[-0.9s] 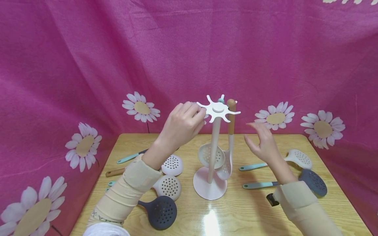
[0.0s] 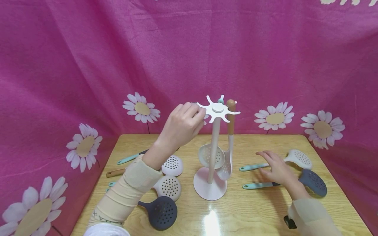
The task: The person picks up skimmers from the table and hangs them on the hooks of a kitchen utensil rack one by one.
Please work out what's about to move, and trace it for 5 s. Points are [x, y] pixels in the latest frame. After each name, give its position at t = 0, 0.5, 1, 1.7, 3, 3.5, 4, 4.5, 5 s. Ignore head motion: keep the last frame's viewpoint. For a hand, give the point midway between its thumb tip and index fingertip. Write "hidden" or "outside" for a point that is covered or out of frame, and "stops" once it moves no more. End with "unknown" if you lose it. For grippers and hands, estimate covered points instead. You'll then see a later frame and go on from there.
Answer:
dark gray skimmer with mint handle: [281, 184] [281, 184] [291, 182] [290, 182] [292, 180] [295, 179] [267, 162] [269, 154] [270, 157]
right hand: [257, 159] [257, 173] [258, 178] [258, 183] [258, 178] [256, 165] [254, 156] [255, 147] [258, 139]

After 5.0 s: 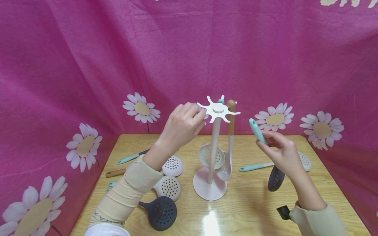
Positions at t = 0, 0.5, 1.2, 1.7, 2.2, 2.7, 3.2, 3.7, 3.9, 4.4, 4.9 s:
dark gray skimmer with mint handle: [270, 156] [267, 155] [259, 154] [254, 153] [249, 155] [241, 154] [238, 153] stops
right hand: [258, 139] [255, 134] [246, 132] [242, 131] [237, 132] [233, 132] [231, 132] [230, 133] [230, 133] [230, 133] [233, 130]

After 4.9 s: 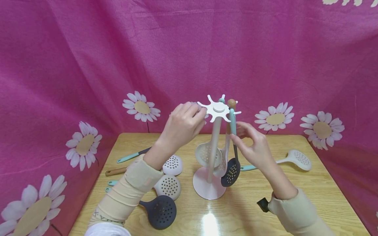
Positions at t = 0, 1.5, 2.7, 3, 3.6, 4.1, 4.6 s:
right hand: [233, 130] [255, 154] [254, 164] [255, 164] [255, 164] [254, 163] [256, 154]

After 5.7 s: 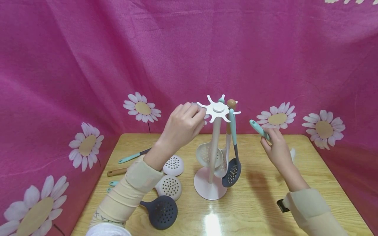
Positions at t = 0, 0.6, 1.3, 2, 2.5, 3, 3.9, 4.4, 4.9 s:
off-white skimmer with mint handle: [276, 144] [269, 142] [263, 150] [249, 158] [238, 160] [234, 161] [225, 162] [224, 161] [222, 160]
right hand: [262, 134] [262, 130] [257, 131] [242, 139] [233, 143] [229, 143] [224, 141] stops

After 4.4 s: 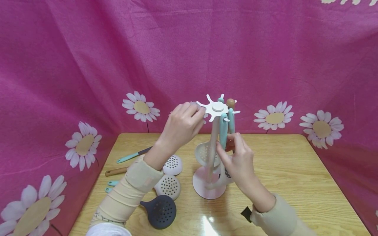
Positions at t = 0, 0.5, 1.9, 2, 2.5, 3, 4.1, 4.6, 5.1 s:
left hand: [202, 114] [203, 115] [203, 114] [203, 114] [202, 115] [190, 120] [136, 173] [129, 185] [129, 191]
right hand: [222, 140] [222, 139] [239, 113] [239, 111] [239, 113] stops

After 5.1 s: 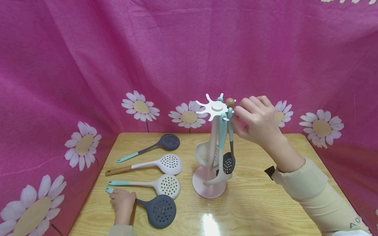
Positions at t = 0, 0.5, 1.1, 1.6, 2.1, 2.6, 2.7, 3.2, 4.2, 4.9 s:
dark gray skimmer with mint handle: [140, 202] [140, 202] [139, 203] [139, 203] [141, 200] [144, 181] [144, 177] [148, 150] [178, 124] [192, 123]
left hand: [129, 190] [130, 193] [132, 193] [133, 193] [133, 180] [143, 156] [145, 151] [156, 134] [185, 113] [199, 114]

